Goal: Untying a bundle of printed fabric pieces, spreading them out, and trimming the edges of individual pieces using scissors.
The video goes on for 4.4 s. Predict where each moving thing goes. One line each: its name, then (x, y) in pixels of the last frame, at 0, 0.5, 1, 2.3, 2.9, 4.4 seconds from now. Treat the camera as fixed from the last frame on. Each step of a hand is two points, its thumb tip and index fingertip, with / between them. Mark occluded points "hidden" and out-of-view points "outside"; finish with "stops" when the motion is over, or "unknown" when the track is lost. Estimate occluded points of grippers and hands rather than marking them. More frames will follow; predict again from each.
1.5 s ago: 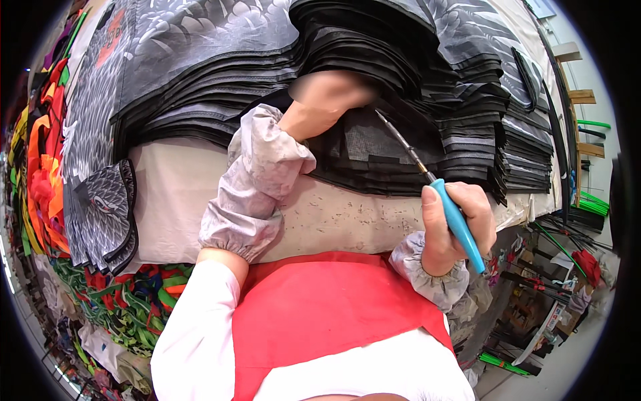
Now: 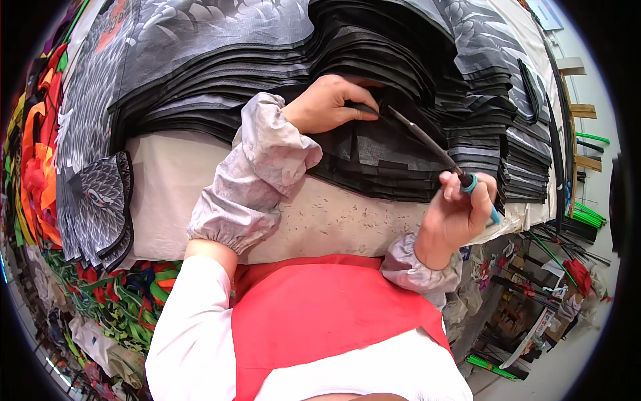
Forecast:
blue-handled soldering iron: (459, 172) (465, 110) (455, 175) (431, 175) (466, 222) (430, 223)
stack of gray and black printed fabric pieces: (340, 65) (344, 56) (341, 61) (342, 61) (344, 64) (316, 71)
left hand: (377, 114)/(379, 105) (384, 89)/(385, 93) (381, 92)/(388, 93) (383, 93)/(387, 96) (368, 124)/(379, 109) (334, 159)/(343, 150)
right hand: (475, 185)/(468, 185) (476, 116)/(463, 116) (470, 182)/(469, 186) (420, 174)/(441, 179) (471, 235)/(485, 236) (424, 227)/(444, 227)

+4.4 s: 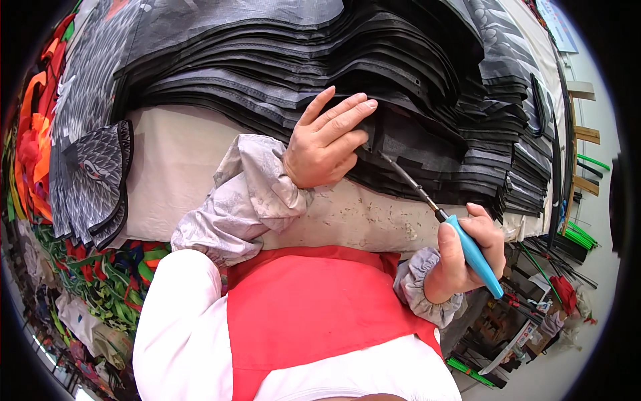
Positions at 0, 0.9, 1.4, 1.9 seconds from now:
blue-handled soldering iron: (445, 219) (455, 256) (472, 238) (467, 231)
stack of gray and black printed fabric pieces: (340, 55) (349, 54) (369, 51) (371, 58)
left hand: (349, 146)/(360, 138) (366, 155)/(378, 132) (392, 90)/(397, 83) (368, 136)/(381, 128)
right hand: (439, 223)/(458, 224) (450, 258)/(469, 254) (468, 249)/(486, 244) (464, 241)/(481, 238)

